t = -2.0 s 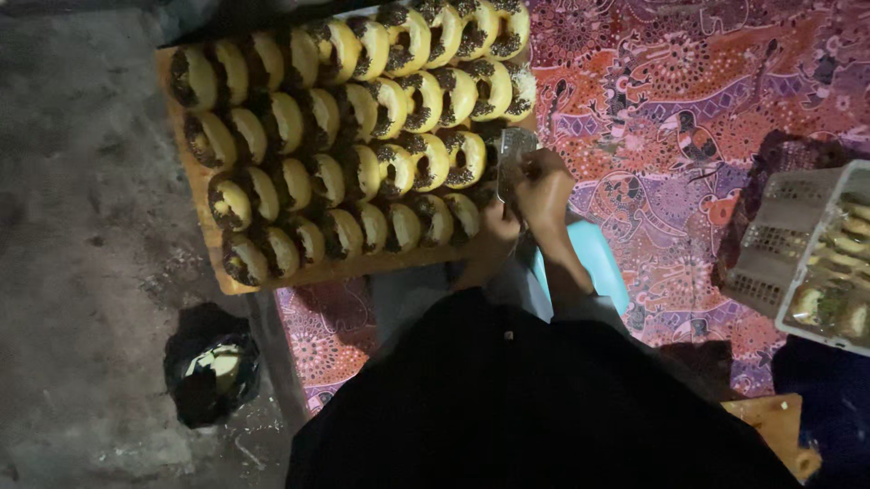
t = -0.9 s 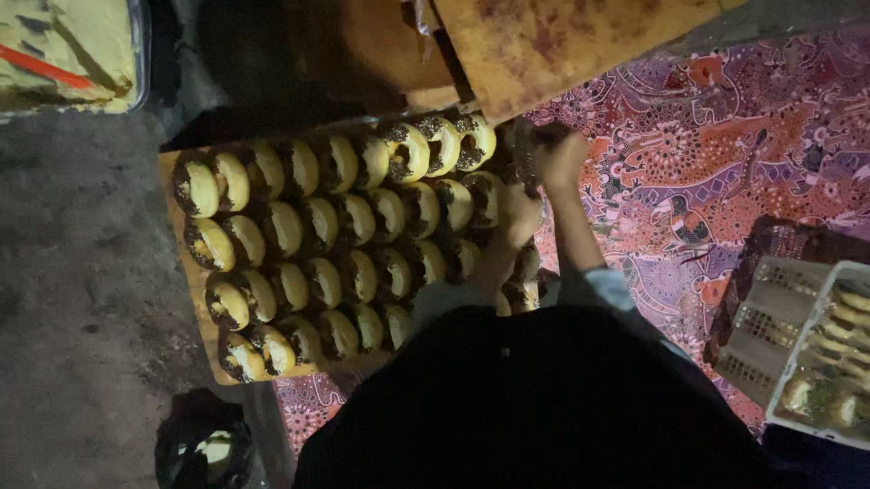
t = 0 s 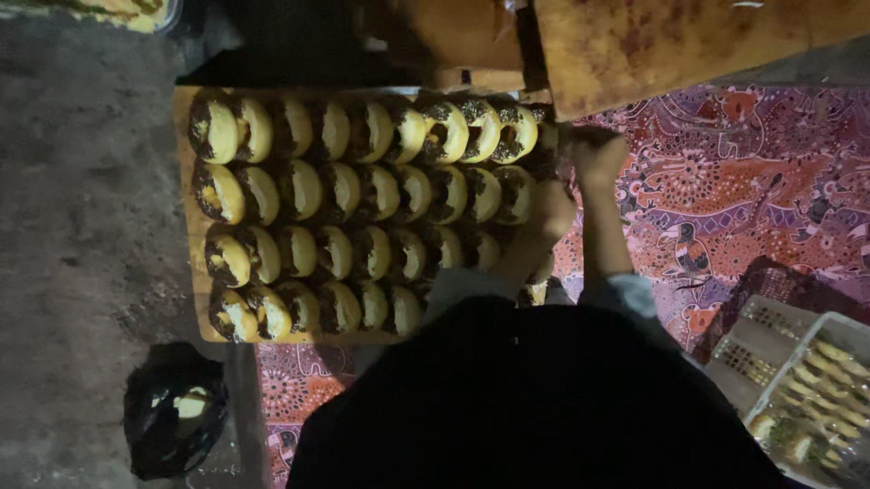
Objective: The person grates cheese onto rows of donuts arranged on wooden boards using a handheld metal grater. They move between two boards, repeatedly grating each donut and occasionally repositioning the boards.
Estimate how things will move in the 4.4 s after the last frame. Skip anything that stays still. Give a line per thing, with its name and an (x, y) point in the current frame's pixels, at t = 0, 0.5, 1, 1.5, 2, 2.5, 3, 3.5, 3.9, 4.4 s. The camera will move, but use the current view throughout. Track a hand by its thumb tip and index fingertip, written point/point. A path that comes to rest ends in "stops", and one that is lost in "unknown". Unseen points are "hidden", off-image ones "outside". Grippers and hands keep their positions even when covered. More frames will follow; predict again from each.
handheld metal grater: (563, 160) (565, 151) (571, 151) (565, 161) (620, 180) (565, 160) (528, 141) (530, 144) (527, 138) (538, 143)
small piece of cheese: hidden hidden hidden hidden (629, 171) (577, 179) hidden hidden hidden hidden
left hand: (574, 191)/(572, 190) (576, 191)/(574, 190) (578, 192)/(576, 190) (576, 191)/(575, 185) (604, 220)/(598, 213) (558, 202)/(561, 195) (539, 187)/(536, 178) (543, 192)/(545, 183) stops
right hand: (579, 136)/(577, 130) (587, 140)/(576, 131) (583, 136)/(577, 128) (574, 135)/(577, 131) (643, 164)/(641, 161) (582, 174)/(582, 163) (538, 131)/(542, 118) (542, 125)/(540, 111) (536, 118)/(540, 109) (550, 118)/(546, 108)

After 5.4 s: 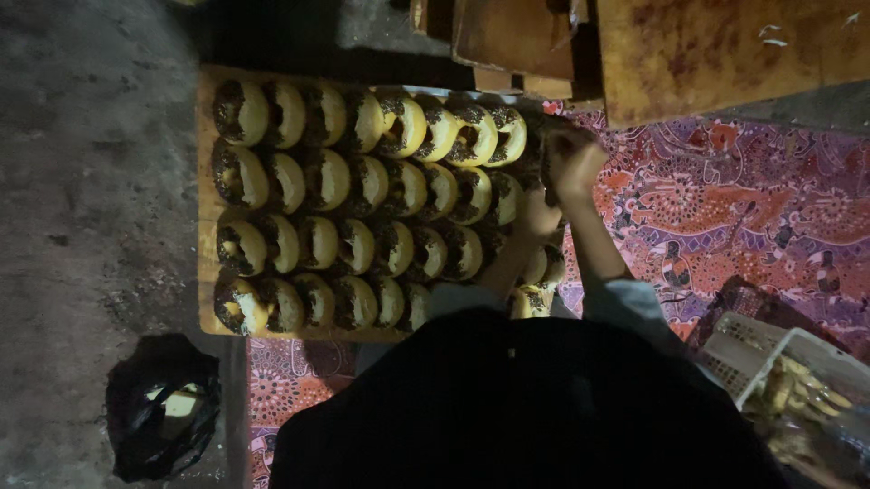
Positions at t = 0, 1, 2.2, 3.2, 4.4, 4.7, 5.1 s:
handheld metal grater: (549, 160) (579, 247) (550, 235) (549, 246) (550, 260) (534, 296) (342, 404)
small piece of cheese: hidden (593, 244) (562, 224) (557, 236) (552, 215) hidden hidden
left hand: (565, 196)/(560, 195) (571, 280)/(561, 277) (555, 273)/(555, 276) (549, 277)/(553, 270) (547, 288)/(548, 280) (531, 329)/(529, 334) (379, 410)/(384, 418)
right hand: (558, 134)/(558, 128) (587, 242)/(590, 232) (568, 231)/(557, 223) (569, 228)/(556, 235) (554, 221)/(567, 210) (562, 207)/(568, 196) (651, 195)/(657, 185)

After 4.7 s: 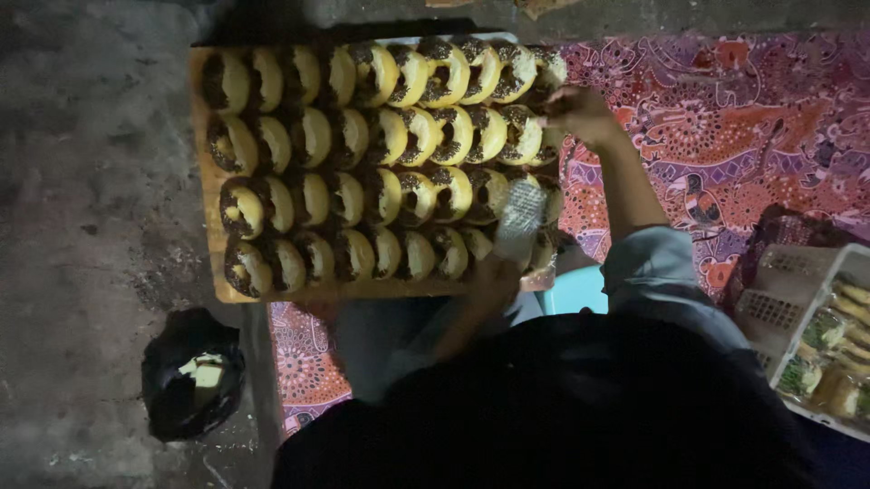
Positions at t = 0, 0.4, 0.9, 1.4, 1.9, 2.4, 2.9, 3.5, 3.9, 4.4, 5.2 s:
handheld metal grater: (521, 217) (338, 335) (215, 449) (252, 478) (240, 487) outside (240, 468) (465, 227) (547, 133) (548, 126) (551, 123)
small piece of cheese: hidden hidden hidden hidden hidden hidden (188, 389) (517, 211) (567, 125) hidden hidden
left hand: (521, 251)/(521, 257) (373, 339)/(380, 348) (246, 443)/(262, 441) (277, 471)/(272, 468) (269, 474)/(266, 470) (273, 488)/(272, 484) (280, 452)/(289, 443) (468, 267)/(470, 269) (544, 178)/(546, 166) (554, 168)/(556, 153) (555, 168)/(556, 158)
right hand: (542, 122)/(546, 111) (632, 91)/(637, 80) (273, 338)/(264, 335) (208, 374)/(197, 367) (228, 369)/(232, 362) (226, 377)/(230, 365) (185, 397)/(191, 384) (516, 221)/(516, 201) (566, 116)/(566, 108) (559, 111)/(558, 111) (565, 116)/(560, 116)

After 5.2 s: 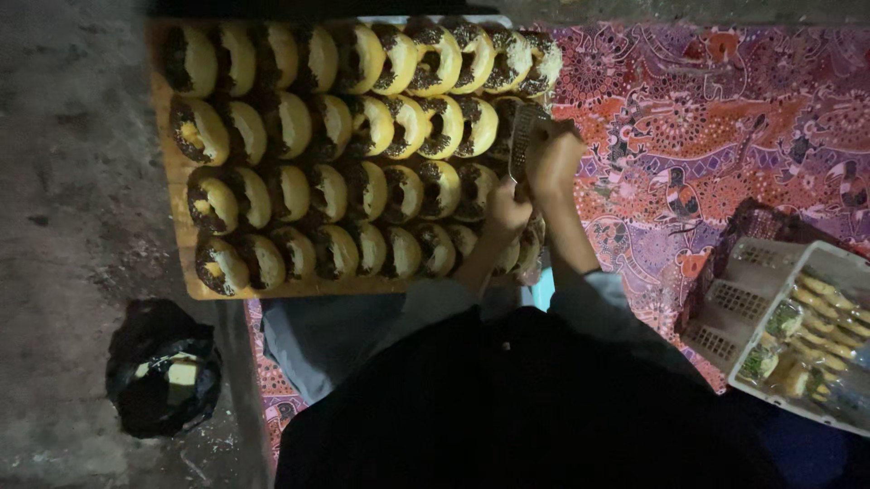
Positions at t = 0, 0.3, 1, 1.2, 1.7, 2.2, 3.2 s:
handheld metal grater: (526, 143) (522, 147) (576, 168) (584, 211) (540, 240) (525, 208) (524, 206)
small piece of cheese: hidden hidden (588, 163) (597, 202) (556, 244) (544, 217) (539, 213)
left hand: (530, 190)/(531, 179) (529, 194)/(532, 178) (576, 225)/(570, 220) (581, 256)/(574, 250) (540, 282)/(535, 296) (522, 240)/(525, 244) (531, 241)/(532, 248)
right hand: (540, 140)/(535, 139) (540, 141)/(533, 138) (590, 166)/(589, 156) (600, 202)/(601, 192) (562, 248)/(562, 235) (539, 209)/(536, 201) (541, 206)/(536, 199)

